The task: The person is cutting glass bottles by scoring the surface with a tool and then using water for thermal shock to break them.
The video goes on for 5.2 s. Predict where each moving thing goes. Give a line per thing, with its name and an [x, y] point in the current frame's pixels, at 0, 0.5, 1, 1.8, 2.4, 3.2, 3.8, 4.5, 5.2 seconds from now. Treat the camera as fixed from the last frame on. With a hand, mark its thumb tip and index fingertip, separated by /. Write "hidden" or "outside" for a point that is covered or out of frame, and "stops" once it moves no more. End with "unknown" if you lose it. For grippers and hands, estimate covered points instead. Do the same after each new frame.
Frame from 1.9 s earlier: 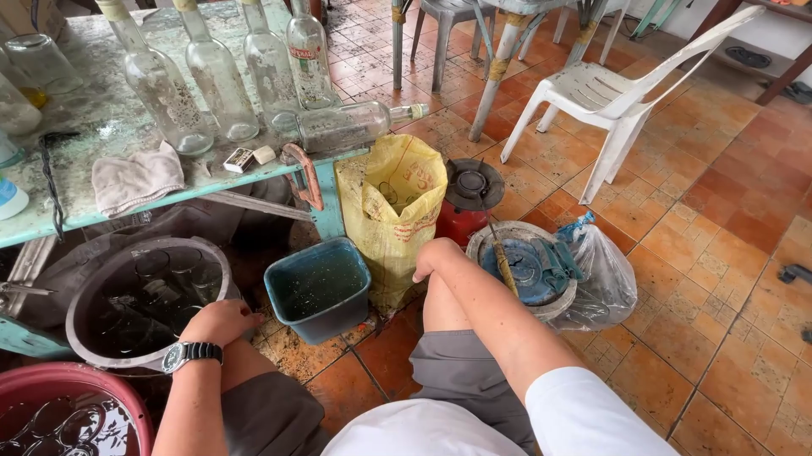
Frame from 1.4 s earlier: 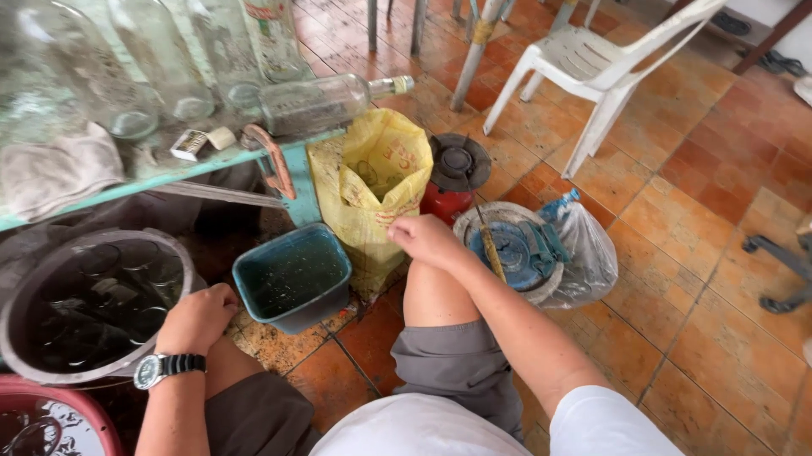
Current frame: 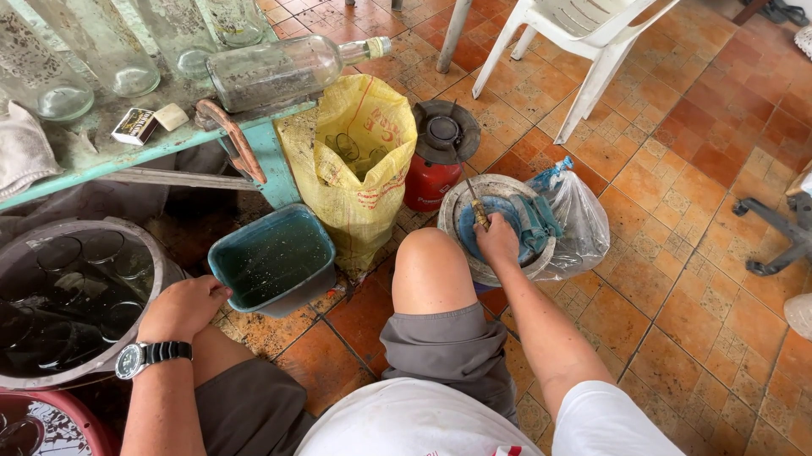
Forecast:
right hand: [477, 224]/[489, 219] [485, 220]/[496, 217] [485, 221]/[496, 218] [480, 224]/[491, 220] [483, 219]/[498, 218] [542, 260]/[531, 273] [526, 274]/[523, 286] [527, 253]/[531, 248] [471, 226]/[486, 212]

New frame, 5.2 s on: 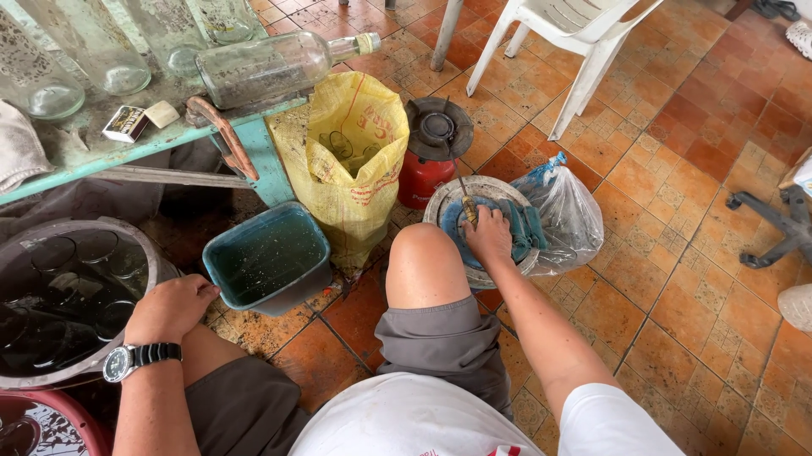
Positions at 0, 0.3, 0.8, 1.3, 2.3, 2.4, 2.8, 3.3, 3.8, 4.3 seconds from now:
metal loop rod with wooden handle: [468, 205] [468, 202] [469, 202] [470, 201] [404, 148] [392, 151] [349, 165] [343, 165] stops
left hand: [216, 288]/[210, 302] [217, 288]/[211, 300] [217, 287]/[210, 299] [209, 283]/[210, 290] [233, 146]/[227, 132] [243, 105]/[228, 73] [270, 85]/[242, 41] [264, 93]/[246, 44] [265, 106]/[246, 41] [267, 109]/[244, 39]
right hand: [465, 222]/[480, 207] [467, 218]/[479, 209] [469, 218]/[479, 210] [470, 212]/[480, 211] [419, 178]/[405, 194] [411, 180]/[394, 202] [376, 198]/[363, 226] [369, 201]/[363, 230] stops

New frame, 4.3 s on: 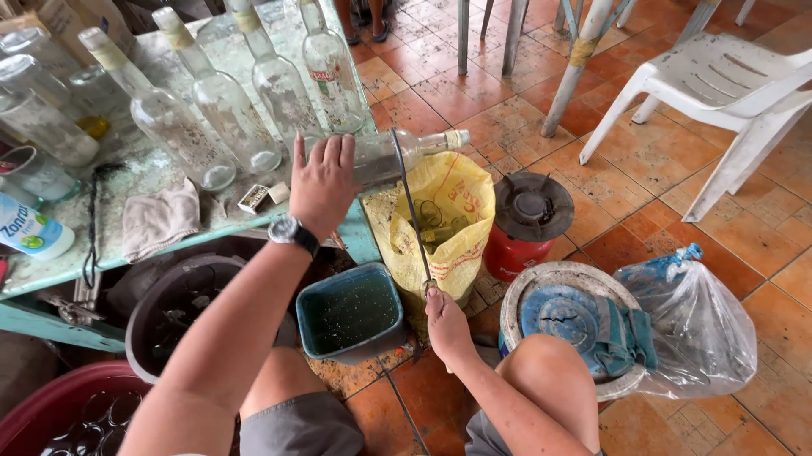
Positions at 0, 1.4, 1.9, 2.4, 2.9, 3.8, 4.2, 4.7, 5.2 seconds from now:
left hand: [360, 192]/[349, 138] [364, 186]/[348, 146] [356, 182]/[343, 137] [354, 175]/[346, 133] [355, 178]/[348, 139] [350, 185]/[347, 142] [356, 183]/[347, 141] stops

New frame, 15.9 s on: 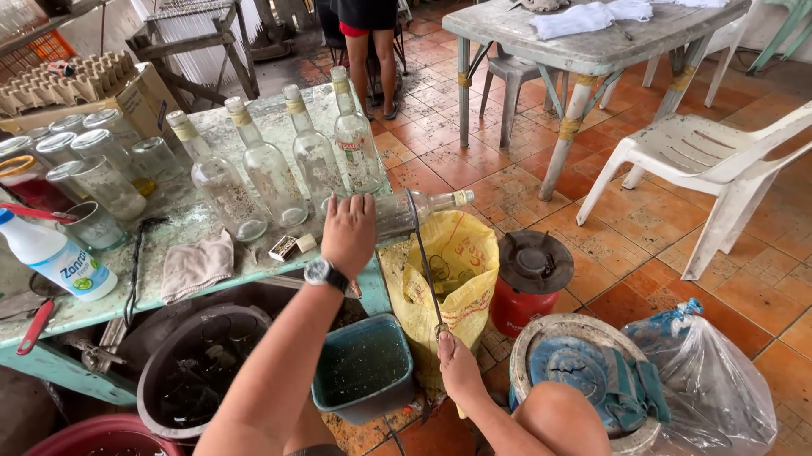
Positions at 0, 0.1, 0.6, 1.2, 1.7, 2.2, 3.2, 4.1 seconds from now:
left hand: [369, 226]/[369, 195] [373, 228]/[371, 196] [373, 227]/[370, 190] [374, 236]/[369, 198] [370, 239]/[364, 200] [375, 240]/[365, 200] [371, 242]/[367, 203] [368, 230]/[366, 201]

